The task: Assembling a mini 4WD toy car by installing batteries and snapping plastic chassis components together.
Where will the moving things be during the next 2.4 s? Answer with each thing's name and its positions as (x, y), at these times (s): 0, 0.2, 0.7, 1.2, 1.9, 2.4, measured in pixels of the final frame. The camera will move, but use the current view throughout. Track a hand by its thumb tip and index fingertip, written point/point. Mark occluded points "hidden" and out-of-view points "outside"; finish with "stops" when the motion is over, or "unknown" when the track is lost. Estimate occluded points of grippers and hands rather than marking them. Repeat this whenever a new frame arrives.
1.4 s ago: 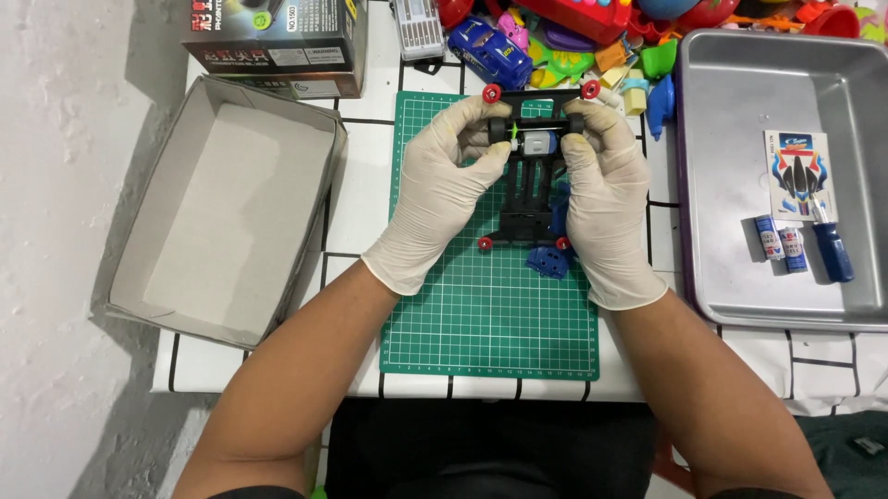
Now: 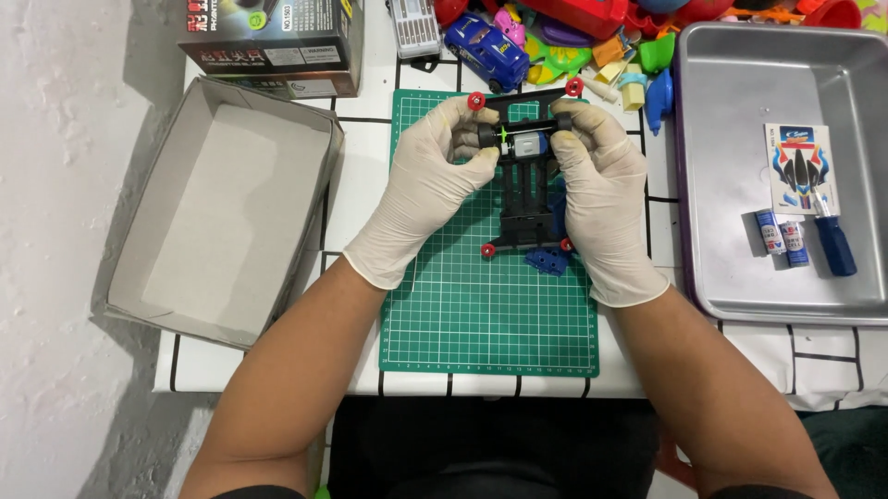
black mini 4WD chassis with red rollers: (527, 171) (539, 155) (528, 140) (528, 145) (474, 105) (499, 138)
left hand: (495, 154)/(492, 104) (516, 160)/(502, 81) (505, 153)/(514, 126) (508, 153)/(516, 133) (451, 103)/(459, 85) (482, 132)/(490, 114)
right hand: (551, 124)/(557, 98) (578, 121)/(578, 98) (554, 134)/(582, 116) (556, 142)/(604, 78) (587, 129)/(566, 113) (560, 138)/(558, 125)

